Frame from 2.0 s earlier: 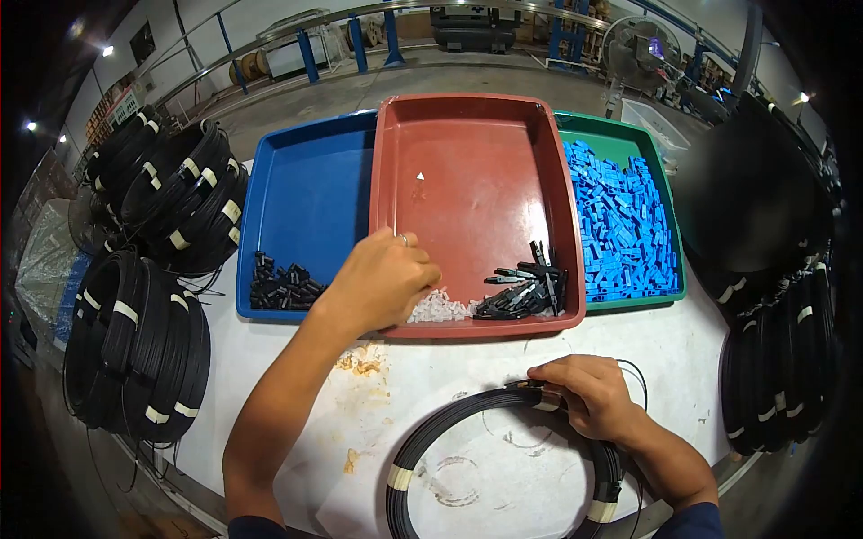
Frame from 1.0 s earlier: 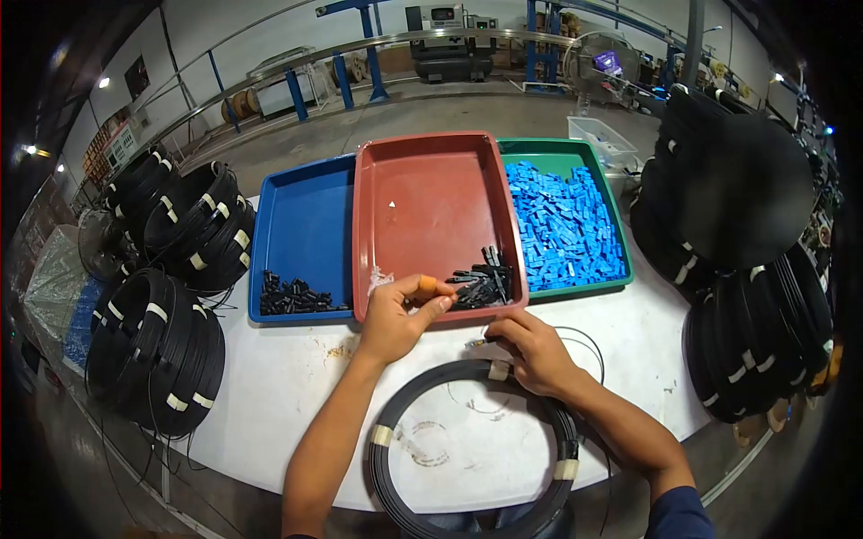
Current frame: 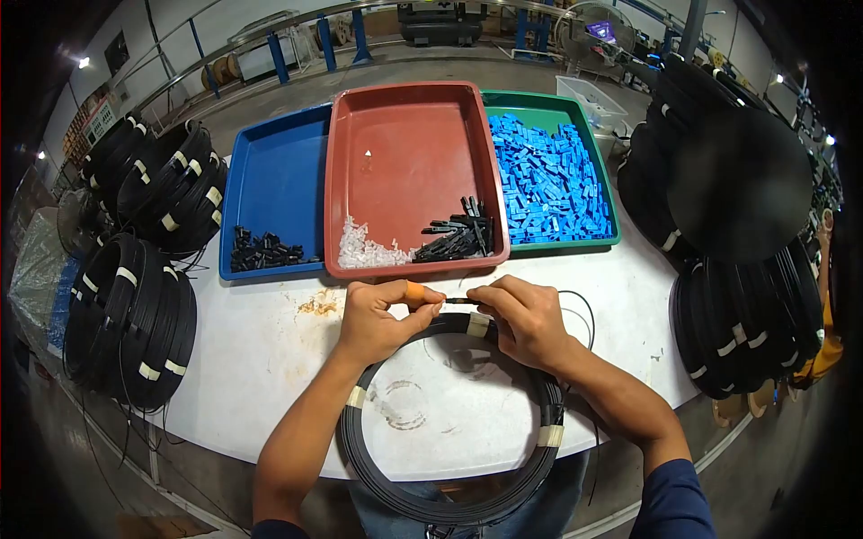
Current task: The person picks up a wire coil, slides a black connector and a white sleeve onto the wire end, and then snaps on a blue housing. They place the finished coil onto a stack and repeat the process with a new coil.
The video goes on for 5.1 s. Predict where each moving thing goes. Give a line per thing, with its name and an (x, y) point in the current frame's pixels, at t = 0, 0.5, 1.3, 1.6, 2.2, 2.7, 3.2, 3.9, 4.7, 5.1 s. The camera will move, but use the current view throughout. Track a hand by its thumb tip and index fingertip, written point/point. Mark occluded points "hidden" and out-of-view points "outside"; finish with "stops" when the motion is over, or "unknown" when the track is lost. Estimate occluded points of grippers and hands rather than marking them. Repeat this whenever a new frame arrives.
black wire coil with tape bands: (452, 418) (452, 418) (450, 421) (451, 422) (452, 421) (456, 421) (467, 400) (487, 349) (468, 407) (451, 419)
black connector: (460, 300) (462, 306) (458, 320) (459, 320) (456, 322) (456, 320) hidden hidden (466, 306) (455, 305)
blue connector housing: hidden hidden hidden hidden hidden hidden hidden hidden (523, 178) (405, 267)
left hand: (435, 306)/(437, 295) (442, 319)/(443, 298) (443, 338)/(449, 305) (443, 335)/(448, 306) (446, 336)/(447, 311) (449, 340)/(448, 309) (426, 244)/(425, 236) (560, 174)/(572, 167) (518, 185)/(514, 173) (408, 275)/(422, 250)
right hand: (485, 306)/(474, 294) (484, 307)/(471, 295) (476, 322)/(475, 312) (473, 320)/(474, 311) (474, 321)/(475, 310) (472, 321)/(472, 308) (468, 314)/(472, 308) (474, 309)/(469, 308) (474, 312)/(475, 301) (487, 318)/(459, 298)

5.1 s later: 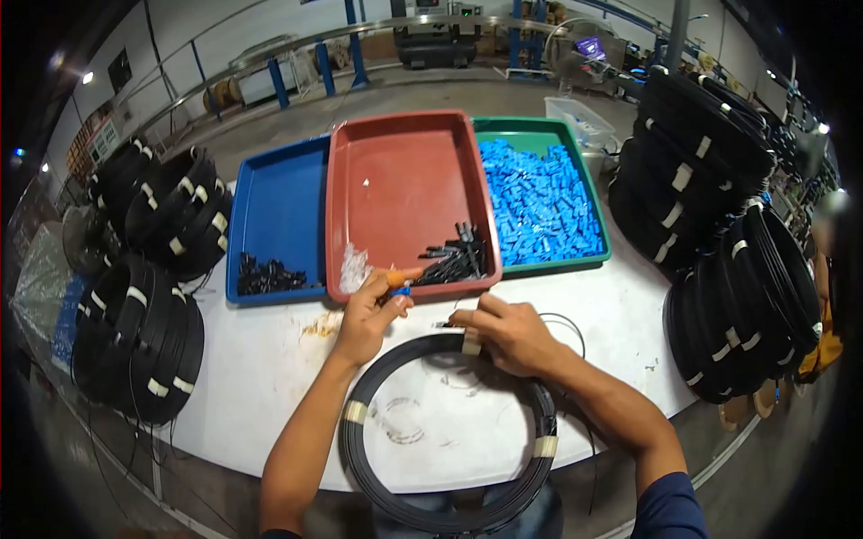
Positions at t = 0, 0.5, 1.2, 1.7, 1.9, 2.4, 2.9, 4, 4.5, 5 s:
blue connector housing: (402, 291) (424, 323) (425, 321) (419, 314) (423, 319) (424, 322) (427, 322) (434, 326) (439, 332) (441, 331)
left hand: (405, 298)/(417, 275) (435, 330)/(418, 313) (437, 332)/(418, 314) (429, 322)/(412, 308) (431, 325)/(414, 311) (437, 331)/(419, 315) (435, 334)/(422, 316) (440, 335)/(434, 318) (440, 339)/(438, 301) (446, 336)/(438, 310)
right hand: (480, 336)/(453, 319) (483, 342)/(449, 326) (476, 354)/(442, 332) (481, 341)/(453, 322) (484, 338)/(454, 321) (481, 336)/(454, 325) (473, 324)/(475, 313) (469, 328)/(468, 318) (481, 327)/(475, 318) (475, 331)/(471, 323)

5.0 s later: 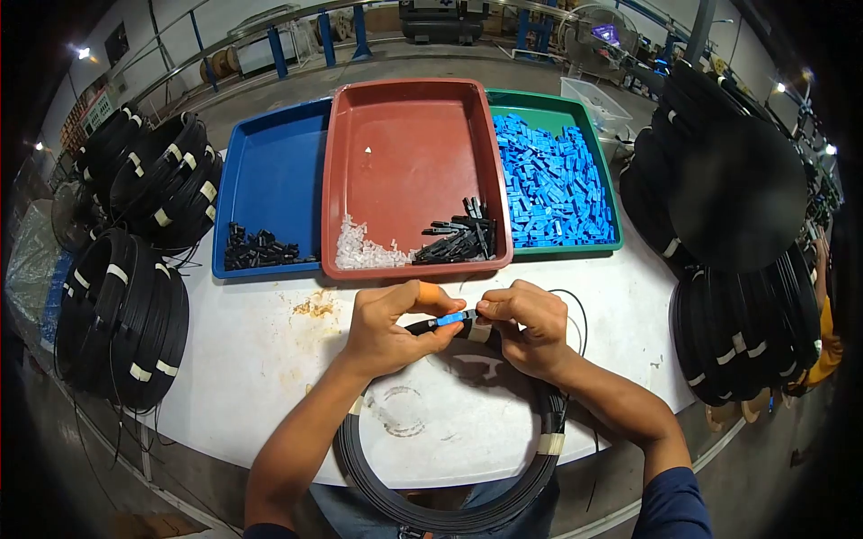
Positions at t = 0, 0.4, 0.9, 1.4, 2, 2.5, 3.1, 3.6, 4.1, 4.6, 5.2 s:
left hand: (455, 323)/(448, 294) (456, 328)/(458, 312) (458, 332)/(454, 326) (457, 334)/(457, 325) (454, 338)/(455, 332) (453, 335)/(453, 330) (454, 329)/(452, 321) (451, 332)/(456, 322) (453, 330)/(453, 322) (461, 334)/(456, 329) (456, 340)/(457, 329)
right hand: (486, 318)/(484, 310) (491, 317)/(483, 306) (485, 319)/(479, 313) (487, 320)/(483, 314) (477, 329)/(474, 316) (474, 331)/(473, 315) (483, 321)/(478, 312) (481, 326)/(479, 310) (482, 325)/(481, 317) (480, 329)/(477, 321) (471, 331)/(470, 319)

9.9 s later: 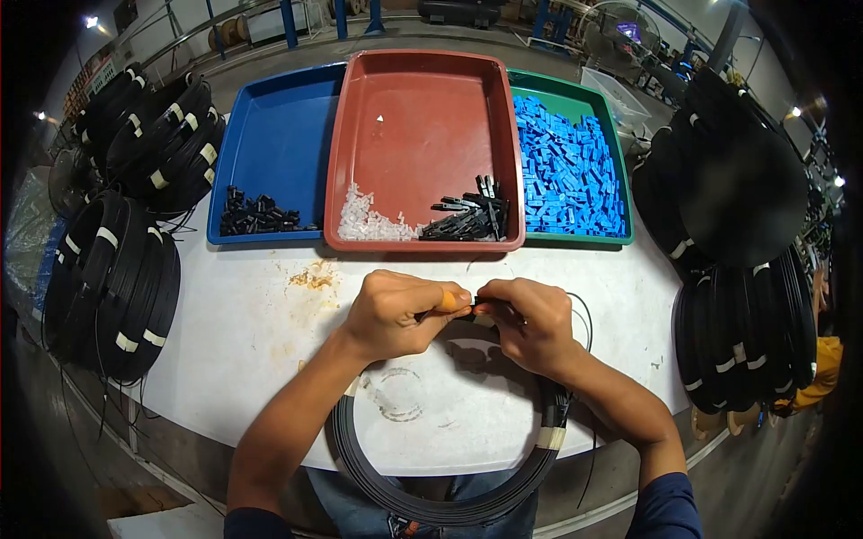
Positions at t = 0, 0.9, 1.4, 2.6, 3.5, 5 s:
right hand: (484, 303)/(485, 295) (500, 318)/(492, 305) (484, 314)/(480, 303) (477, 313)/(482, 299) (477, 312)/(484, 301) (494, 304)/(485, 293)

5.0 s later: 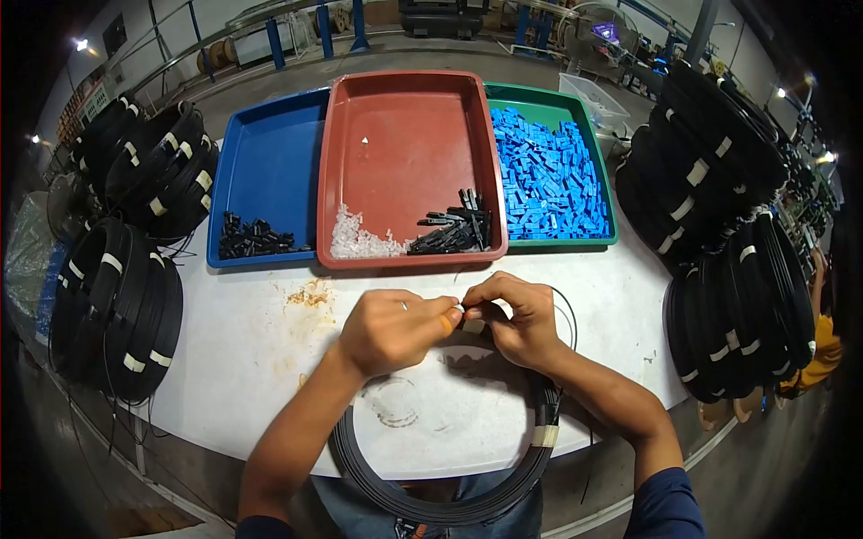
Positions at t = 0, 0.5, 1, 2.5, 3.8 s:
black connector: (462, 309) (461, 306) (461, 310) (459, 312) (452, 294)
left hand: (450, 318)/(448, 319) (447, 317)/(451, 301) (447, 318)/(447, 309) (448, 321)/(443, 324) (434, 304)/(435, 292)
right hand: (479, 311)/(468, 301) (469, 308)/(470, 301) (474, 312)/(469, 301) (469, 315)/(462, 302) (466, 298)/(463, 283)

